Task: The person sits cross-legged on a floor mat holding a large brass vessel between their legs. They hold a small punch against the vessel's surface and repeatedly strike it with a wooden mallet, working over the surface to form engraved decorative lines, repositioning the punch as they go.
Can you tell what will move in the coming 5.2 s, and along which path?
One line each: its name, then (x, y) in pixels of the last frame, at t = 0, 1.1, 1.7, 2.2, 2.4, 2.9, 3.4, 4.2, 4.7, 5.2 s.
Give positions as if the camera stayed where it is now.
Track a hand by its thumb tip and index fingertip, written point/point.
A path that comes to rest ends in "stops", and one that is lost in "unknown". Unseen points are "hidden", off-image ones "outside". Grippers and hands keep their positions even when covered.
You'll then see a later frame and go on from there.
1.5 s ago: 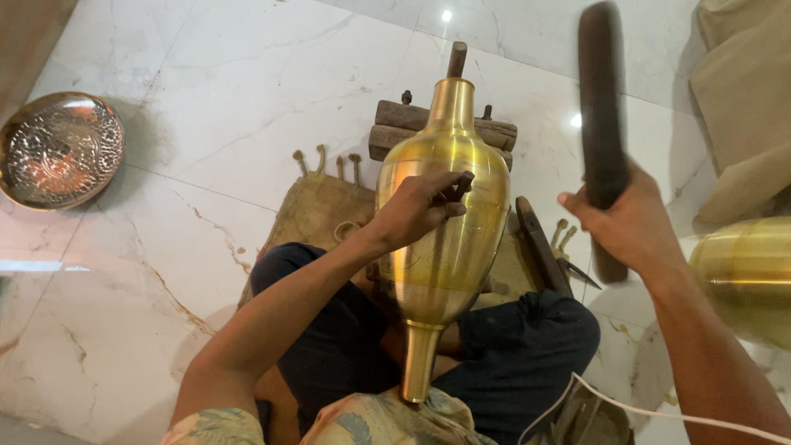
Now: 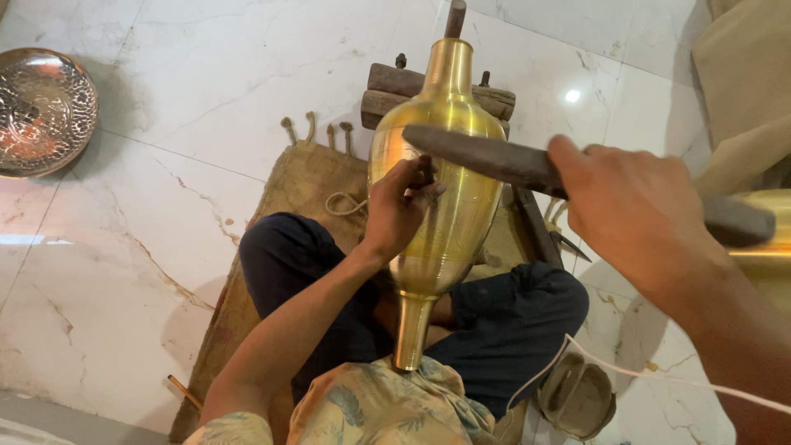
long dark wooden mallet: (581, 180) (640, 226) (601, 182) (559, 201) (553, 203) (564, 204) (612, 240) (636, 291) (530, 251) (563, 223)
small metal punch: (423, 169) (482, 195) (463, 179) (448, 175) (445, 180) (452, 192) (455, 206) (446, 226) (398, 190) (407, 198)
left hand: (440, 187)/(431, 166) (468, 208)/(490, 197) (461, 198)/(481, 168) (450, 197)/(462, 164) (451, 198)/(467, 168) (444, 211)/(466, 184) (447, 223)/(474, 203) (433, 239)/(463, 229) (408, 194)/(393, 165) (419, 210)/(418, 180)
right hand: (561, 191)/(570, 159) (546, 259)/(596, 235) (547, 227)/(586, 185) (552, 211)/(562, 157) (550, 218)/(555, 155) (539, 235)/(576, 195) (538, 273)/(563, 251) (548, 282)/(607, 265) (529, 300)/(568, 265) (571, 249)/(569, 191)

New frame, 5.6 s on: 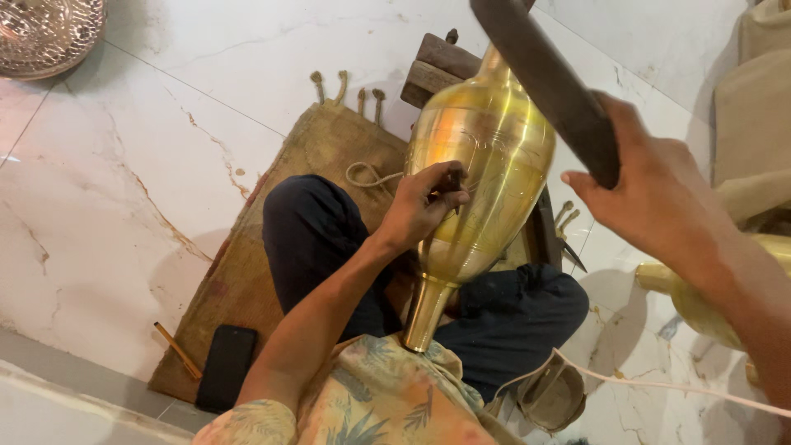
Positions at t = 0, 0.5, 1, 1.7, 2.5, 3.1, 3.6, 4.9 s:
long dark wooden mallet: (581, 121) (605, 178) (520, 185) (514, 227) (606, 265) (615, 267) (620, 222) (580, 239)
small metal punch: (454, 185) (443, 193) (432, 206) (433, 238) (435, 244) (460, 231) (482, 219) (464, 235)
left hand: (465, 197)/(463, 172) (460, 200)/(452, 178) (453, 208)/(442, 197) (452, 222)/(439, 208) (455, 226)/(448, 215) (468, 235)/(459, 227) (496, 232)/(500, 197) (480, 229)/(477, 218)
right hand: (584, 188)/(580, 126) (590, 181)/(529, 126) (553, 208)/(492, 140) (530, 224)/(459, 173) (558, 257)/(481, 215) (563, 264)/(499, 225) (612, 266)/(636, 198) (621, 259)/(557, 211)

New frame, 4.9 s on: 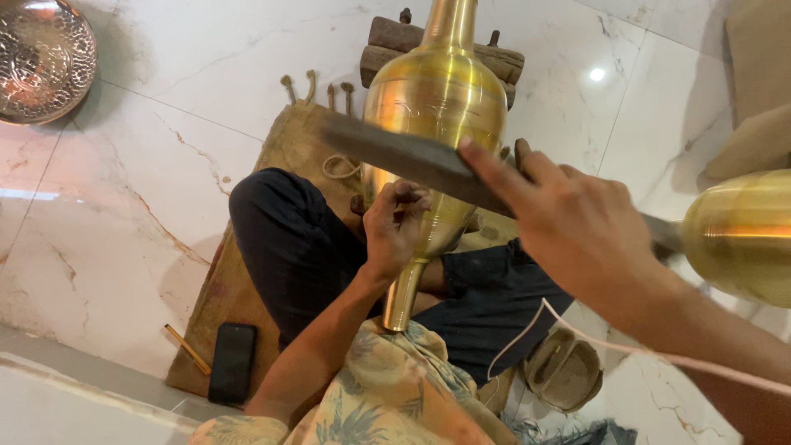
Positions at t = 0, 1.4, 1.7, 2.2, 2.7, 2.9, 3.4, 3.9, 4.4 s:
long dark wooden mallet: (494, 188) (472, 236) (475, 227) (532, 217) (475, 236) (482, 232) (487, 229) (532, 233) (545, 220)
small metal punch: (405, 205) hidden hidden (420, 235) hidden hidden hidden hidden (313, 208)
left hand: (423, 197)/(415, 186) (439, 220)/(424, 207) (433, 217)/(431, 208) (441, 214)/(430, 206) (456, 222)/(451, 215) (447, 220)/(450, 214) (456, 223)/(455, 220) (452, 242)/(460, 222) (325, 207)/(324, 192)
right hand: (545, 204)/(463, 161) (509, 227)/(460, 196) (507, 224)/(473, 200) (515, 217)/(495, 202) (515, 226)/(509, 214) (519, 221)/(513, 214) (515, 211)/(509, 212) (535, 221)/(532, 220) (534, 261)/(568, 234)

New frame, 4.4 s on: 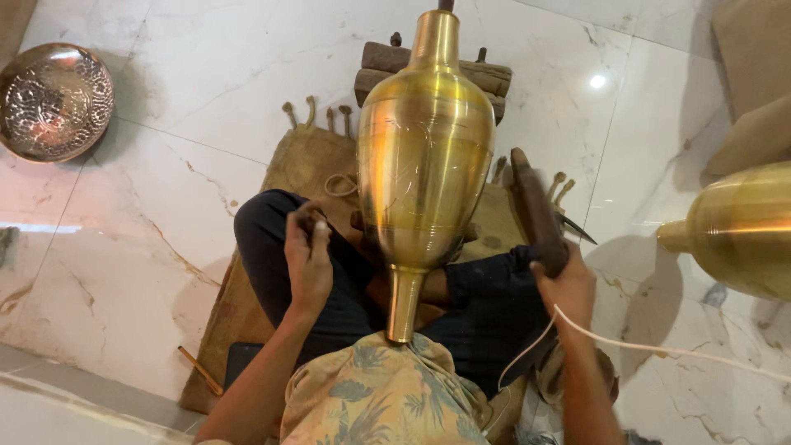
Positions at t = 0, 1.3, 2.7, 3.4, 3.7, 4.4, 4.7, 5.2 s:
long dark wooden mallet: (541, 225) (584, 264) (564, 261) (565, 211) (517, 209) (565, 212) (526, 206) (574, 213)
small metal punch: (311, 224) (389, 292) (298, 197) (517, 126) (513, 141) (511, 145) (507, 147) (504, 140)
left hand: (322, 222)/(322, 209) (418, 304)/(414, 269) (310, 203)/(306, 183) (495, 136)/(531, 125) (490, 151)/(522, 144) (487, 152)/(525, 158) (483, 154)/(510, 156) (482, 144)/(511, 148)
right hand: (534, 266)/(565, 237) (559, 253)/(573, 255) (533, 277)/(578, 253) (515, 238)/(538, 224) (507, 237)/(530, 208) (508, 213)/(527, 214) (500, 223)/(519, 216) (502, 218)/(522, 217)

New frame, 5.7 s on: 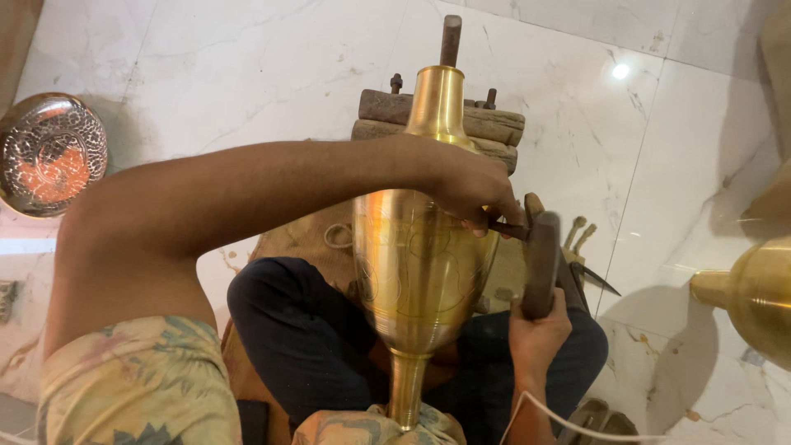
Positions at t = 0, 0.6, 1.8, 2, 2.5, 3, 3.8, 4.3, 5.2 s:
long dark wooden mallet: (540, 274) (543, 269) (589, 259) (617, 245) (555, 220) (589, 192) (519, 188) (544, 149) (504, 198)
small metal punch: (506, 229) (499, 222) (479, 199) (475, 195) (464, 182) (448, 187) (430, 182) (418, 185) (399, 200)
left hand: (479, 237)/(500, 236) (473, 229)/(497, 230) (466, 220)/(487, 206) (462, 215)/(473, 202) (449, 206)/(470, 184) (439, 209)/(460, 178) (430, 207)/(437, 183) (421, 212)/(429, 171) (408, 224)/(407, 184)
right hand: (513, 294)/(535, 291) (520, 291)/(541, 287) (534, 284)/(579, 244) (540, 276)/(580, 242) (561, 259)/(600, 202) (547, 252)/(592, 189) (537, 234)/(542, 157) (532, 227)/(531, 146) (528, 223)/(495, 133)

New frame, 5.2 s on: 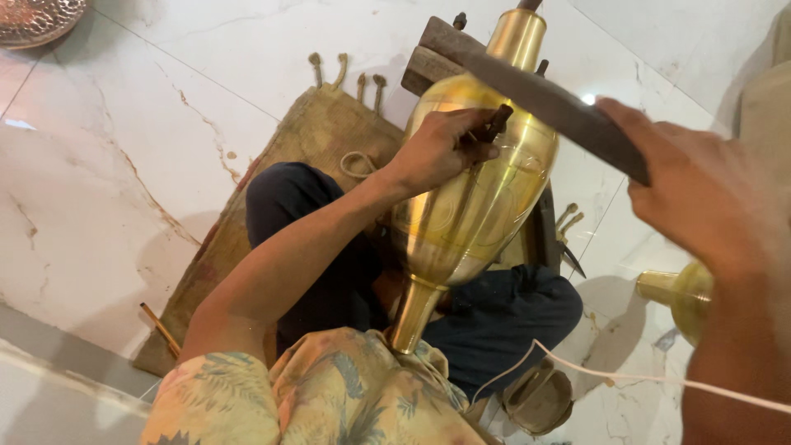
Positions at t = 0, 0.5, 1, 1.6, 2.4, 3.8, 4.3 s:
long dark wooden mallet: (612, 142) (615, 115) (583, 151) (584, 158) (580, 172) (587, 197) (572, 222)
small metal punch: (496, 125) (487, 130) (478, 139) (477, 143) (473, 159) (481, 184) (482, 204)
left hand: (499, 150)/(508, 111) (494, 154)/(498, 120) (494, 159)/(497, 125) (488, 168)/(479, 136) (487, 181)/(479, 145) (485, 209)/(491, 177) (483, 228)/(501, 193)
right hand: (624, 170)/(632, 76) (611, 163)/(629, 68) (611, 175)/(592, 90) (614, 179)/(584, 98) (603, 193)/(574, 115) (599, 235)/(581, 166) (572, 253)/(592, 185)

